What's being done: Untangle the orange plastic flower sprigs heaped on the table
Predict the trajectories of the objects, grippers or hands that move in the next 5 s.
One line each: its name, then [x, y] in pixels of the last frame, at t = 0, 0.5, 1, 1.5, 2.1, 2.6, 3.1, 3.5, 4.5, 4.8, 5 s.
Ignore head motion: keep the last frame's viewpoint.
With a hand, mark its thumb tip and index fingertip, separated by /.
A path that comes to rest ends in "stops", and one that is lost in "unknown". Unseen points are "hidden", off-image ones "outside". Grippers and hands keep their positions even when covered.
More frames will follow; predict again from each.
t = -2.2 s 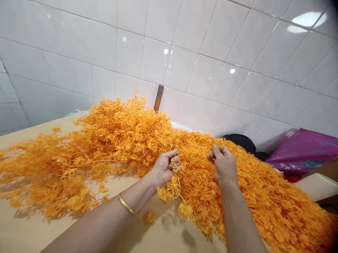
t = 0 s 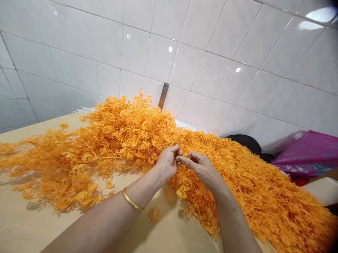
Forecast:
orange plastic flower sprig: [181, 169] [187, 162] [185, 164] [182, 163] [185, 159] [199, 160] [187, 161] [190, 161] [191, 160] [189, 158] [186, 153]
left hand: [179, 146]/[179, 149] [182, 144]/[179, 149] [177, 143]/[176, 147] [175, 138]/[177, 142] [191, 151]/[189, 154] [200, 159]/[209, 156] [187, 157]/[184, 153] [195, 157]/[190, 157] [195, 157]/[187, 159] [198, 158]/[189, 162] [193, 152]/[186, 156]
right hand: [182, 159]/[188, 166] [194, 150]/[197, 158] [216, 151]/[216, 152] [190, 171]/[200, 175] [232, 148]/[235, 152] [204, 160]/[200, 162] [211, 146]/[211, 154] [193, 154]/[195, 159] [198, 149]/[200, 159] [208, 149]/[207, 159] [220, 149]/[219, 153]

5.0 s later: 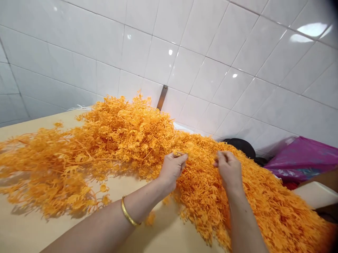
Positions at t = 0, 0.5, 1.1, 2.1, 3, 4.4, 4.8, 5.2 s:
orange plastic flower sprig: [184, 156] [190, 163] [187, 169] [193, 163] [190, 167] [190, 165] [194, 178] [195, 171]
left hand: [191, 155]/[185, 159] [193, 161]/[189, 165] [195, 168]/[192, 172] [202, 163]/[194, 169] [190, 163]/[187, 168] [196, 164]/[195, 171] [196, 173]/[191, 183] [199, 172]/[198, 182]
right hand: [217, 153]/[216, 156] [194, 156]/[197, 165] unknown

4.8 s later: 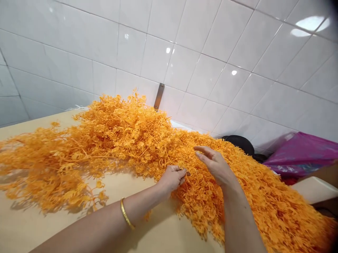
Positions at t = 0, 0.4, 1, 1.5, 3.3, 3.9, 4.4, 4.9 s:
orange plastic flower sprig: [187, 174] [187, 166] [207, 207] [199, 224] hidden hidden hidden hidden
left hand: [189, 168]/[184, 178] [191, 168]/[190, 177] outside/[213, 251] outside [150, 237]/[153, 209] [155, 224]/[154, 220] [110, 202]/[117, 200] [135, 152]/[139, 140]
right hand: [197, 155]/[194, 149] [193, 152]/[195, 160] [180, 167]/[182, 171] [224, 147]/[225, 154] outside outside/[177, 247] [168, 192]/[162, 195] [164, 147]/[162, 153]

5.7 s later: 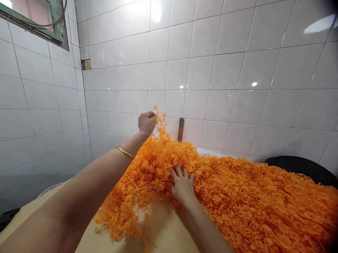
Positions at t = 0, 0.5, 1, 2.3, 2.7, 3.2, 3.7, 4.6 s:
orange plastic flower sprig: [160, 126] [173, 119] [195, 158] [252, 144] [334, 155] hidden hidden outside
left hand: [156, 116]/[158, 118] [172, 114]/[173, 117] [182, 179]/[190, 171] [162, 166]/[159, 154] [163, 166]/[159, 153] [161, 166]/[157, 156] [155, 173]/[153, 158] outside/[189, 241]
right hand: [169, 184]/[170, 169] [170, 177]/[173, 166] [185, 154]/[180, 155] [234, 135]/[230, 144] [337, 143]/[321, 156] unknown

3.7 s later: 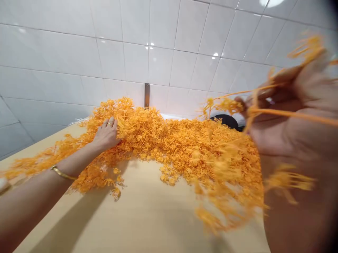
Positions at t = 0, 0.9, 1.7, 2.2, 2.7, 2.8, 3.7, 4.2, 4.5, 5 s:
orange plastic flower sprig: hidden [148, 190] [153, 182] [157, 179] [155, 184] [155, 184] [156, 188] [158, 189] [156, 186] [152, 184]
left hand: [122, 136]/[118, 124] [152, 177]/[153, 172] [161, 148]/[156, 152] [167, 142]/[166, 147] [166, 151]/[166, 154] [167, 152]/[167, 155] [171, 156]/[173, 161] [174, 154]/[176, 159] [172, 152]/[174, 159] [164, 151]/[163, 159]

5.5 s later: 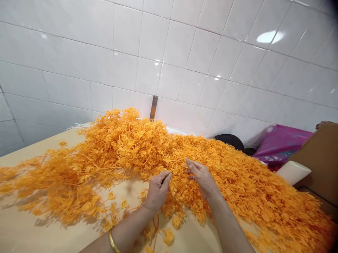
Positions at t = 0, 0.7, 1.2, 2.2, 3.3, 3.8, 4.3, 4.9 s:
orange plastic flower sprig: [157, 218] [157, 218] [158, 216] [155, 220] [152, 223] stops
left hand: [172, 175]/[174, 182] [171, 177]/[171, 184] [174, 180]/[173, 188] [174, 180]/[171, 188] [171, 181]/[169, 189] [171, 179]/[172, 185] [175, 183]/[175, 190] [171, 183]/[175, 183]
right hand: [188, 161]/[186, 165] [222, 153]/[223, 153] [191, 158]/[192, 165] [189, 151]/[191, 158] [214, 146]/[214, 151] [173, 176]/[177, 181] [189, 167]/[193, 179] [213, 155]/[213, 150]

